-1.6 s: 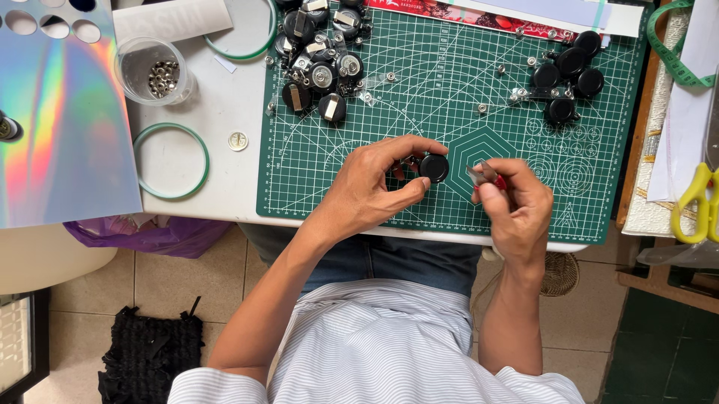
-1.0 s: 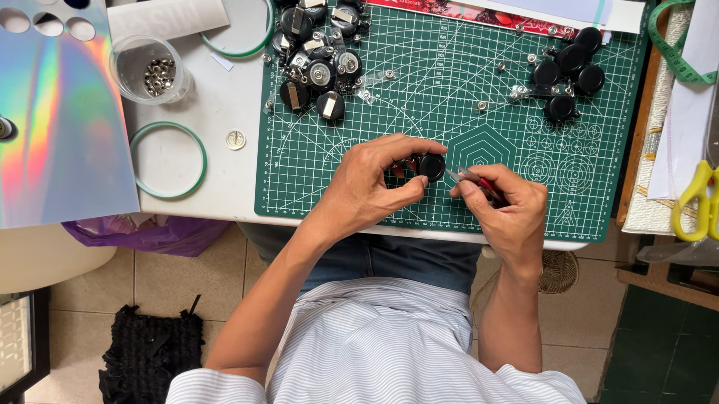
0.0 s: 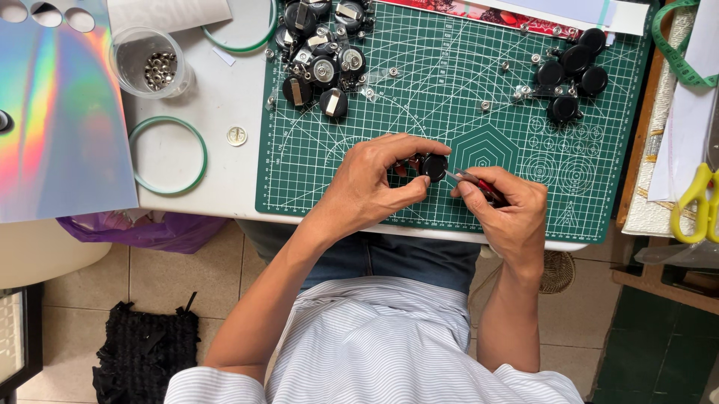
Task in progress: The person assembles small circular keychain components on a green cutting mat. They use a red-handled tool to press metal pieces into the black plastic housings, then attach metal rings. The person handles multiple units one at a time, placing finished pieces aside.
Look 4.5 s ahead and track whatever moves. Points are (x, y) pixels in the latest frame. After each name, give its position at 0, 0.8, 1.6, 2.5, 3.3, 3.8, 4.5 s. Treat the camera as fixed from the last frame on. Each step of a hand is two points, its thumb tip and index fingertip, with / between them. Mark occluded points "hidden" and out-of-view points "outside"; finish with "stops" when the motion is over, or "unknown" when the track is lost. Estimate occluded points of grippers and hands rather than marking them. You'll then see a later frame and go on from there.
red-handled thread snips: (480, 185) (486, 192) (485, 194) (482, 198) (501, 165) (481, 214) (538, 214)
black round badge reel: (434, 166) (438, 171) (439, 170) (439, 171) (363, 137) (373, 162) (576, 74)
left hand: (427, 183)/(446, 150) (433, 190)/(450, 158) (434, 190)/(449, 158) (436, 190)/(451, 161) (421, 160)/(425, 165) (451, 189)/(460, 191) outside
right hand: (463, 182)/(462, 173) (470, 188)/(469, 181) (467, 189)/(465, 182) (466, 195)/(464, 188) (488, 162)/(477, 159) (469, 209)/(467, 198) (535, 201)/(521, 192)

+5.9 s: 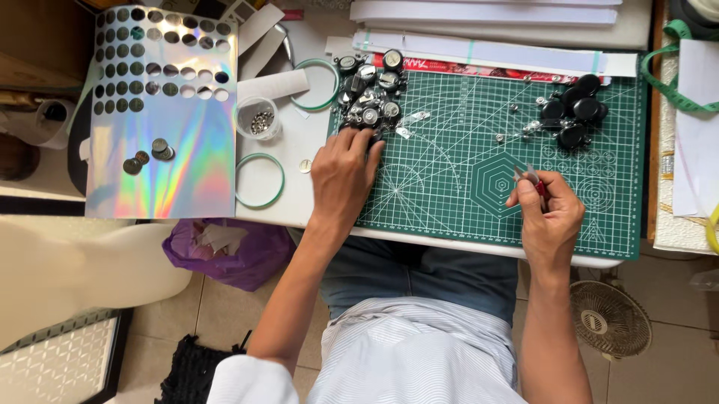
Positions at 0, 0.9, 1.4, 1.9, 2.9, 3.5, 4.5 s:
red-handled thread snips: (536, 186) (530, 192) (514, 192) (495, 201) (490, 198) (491, 200) (494, 205)
black round badge reel: (370, 139) (425, 168) (426, 177) (439, 175) (453, 175) (453, 176) (456, 182)
small round silver sticker: hidden (425, 170) (425, 176) (438, 175) (453, 175) (453, 177) (456, 183)
left hand: (381, 143)/(369, 135) (425, 179)/(432, 157) (422, 163)/(440, 154) (433, 163)/(449, 160) (449, 192)/(458, 155) (451, 194)/(456, 156) (454, 199)/(460, 163)
right hand: (521, 179)/(518, 179) (509, 187)/(520, 176) (495, 192)/(504, 169) (471, 201)/(479, 173) (467, 199)/(473, 171) (466, 200)/(471, 173) (469, 205)/(474, 178)

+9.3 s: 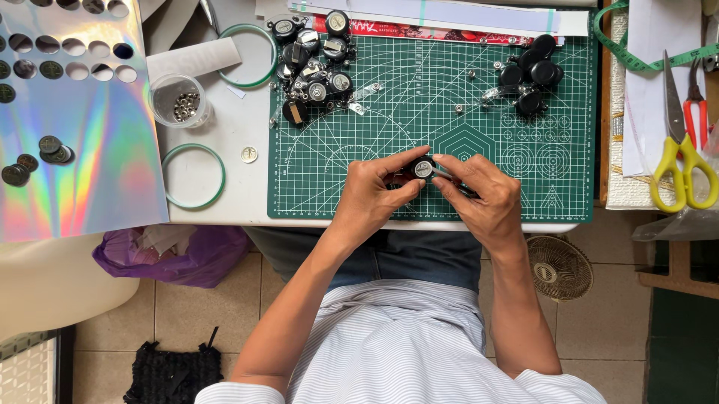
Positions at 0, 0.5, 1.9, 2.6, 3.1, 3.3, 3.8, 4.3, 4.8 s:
red-handled thread snips: (457, 181) (458, 182) (458, 174) (474, 160) (572, 158) (564, 153) (572, 175) stops
small round silver sticker: (424, 169) (423, 170) (425, 162) (423, 163) (422, 169) (424, 170) (426, 176) (425, 184) (423, 186)
left hand: (422, 183)/(427, 149) (423, 185)/(427, 150) (428, 174)/(426, 153) (427, 174)/(424, 151) (427, 181)/(424, 159) (430, 182)/(426, 160) (434, 188)/(429, 166) (427, 194)/(427, 174) (427, 196)/(426, 175)
right hand: (435, 179)/(437, 156) (434, 181)/(437, 159) (438, 169)/(440, 146) (450, 161)/(471, 127) (556, 158)/(580, 139) (548, 156)/(570, 139) (434, 182)/(441, 169) (430, 186)/(438, 180) (428, 188)/(436, 182)

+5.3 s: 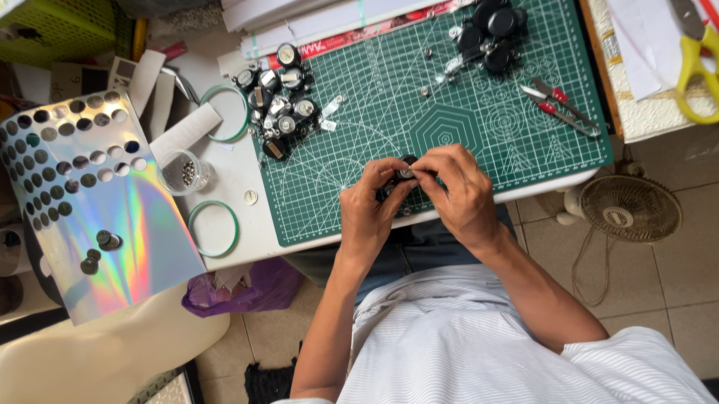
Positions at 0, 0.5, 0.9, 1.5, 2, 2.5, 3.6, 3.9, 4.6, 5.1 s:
black round badge reel: (406, 169) (408, 168) (409, 169) (410, 176) (412, 175) (414, 175) (416, 175) (417, 177) (420, 180) (424, 177)
small round silver sticker: (406, 173) (408, 173) (408, 173) (409, 179) (410, 180) (411, 180) (412, 181) (413, 182) (415, 185) (420, 184)
left hand: (413, 181)/(403, 163) (412, 185)/(399, 168) (413, 182)/(402, 165) (415, 190)/(401, 167) (415, 191)/(405, 166) (416, 190)/(408, 165) (416, 192)/(411, 164) (418, 194)/(415, 167) (419, 195)/(417, 168) (423, 194)/(421, 167)
right hand: (414, 172)/(418, 164) (415, 176)/(419, 158) (416, 175)/(417, 165) (414, 181)/(416, 172) (414, 184)/(416, 175) (416, 183)/(418, 175) (418, 186)/(422, 177) (418, 188)/(422, 181) (420, 191)/(424, 184) (424, 190)/(428, 183)

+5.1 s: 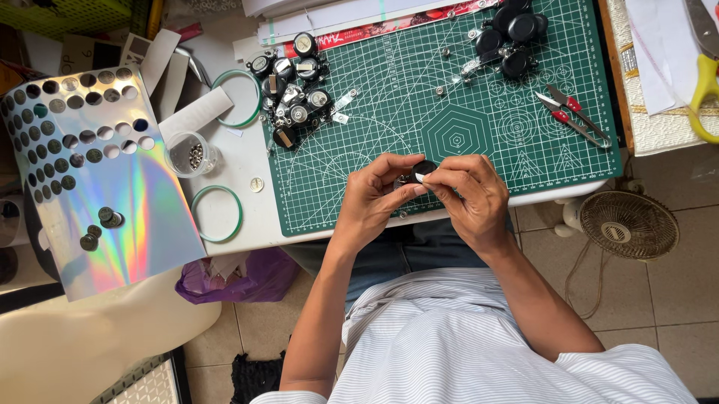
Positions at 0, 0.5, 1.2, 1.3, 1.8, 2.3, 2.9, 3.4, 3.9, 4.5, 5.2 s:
black round badge reel: (425, 171) (429, 171) (431, 170) (431, 170) (433, 171) (436, 170) (437, 173) stops
small round silver sticker: (420, 177) (424, 178) (427, 178) (427, 178) (429, 179) (432, 179) (432, 183) (434, 183) (434, 184) (437, 185) (485, 161)
left hand: (423, 188)/(422, 161) (426, 188)/(426, 161) (427, 189)/(431, 157) (427, 188)/(430, 157) (428, 189)/(433, 155) (427, 187)/(432, 155) (431, 190)/(435, 156) (432, 191)/(436, 159) stops
right hand: (424, 184)/(429, 176) (427, 184)/(433, 178) (429, 184)/(435, 178) (430, 185)/(436, 179) (430, 185)/(438, 181) (433, 183)/(440, 179) (436, 188)/(443, 182) (441, 188)/(445, 179) (441, 190)/(445, 181) (444, 188)/(447, 179) (495, 167)/(494, 158)

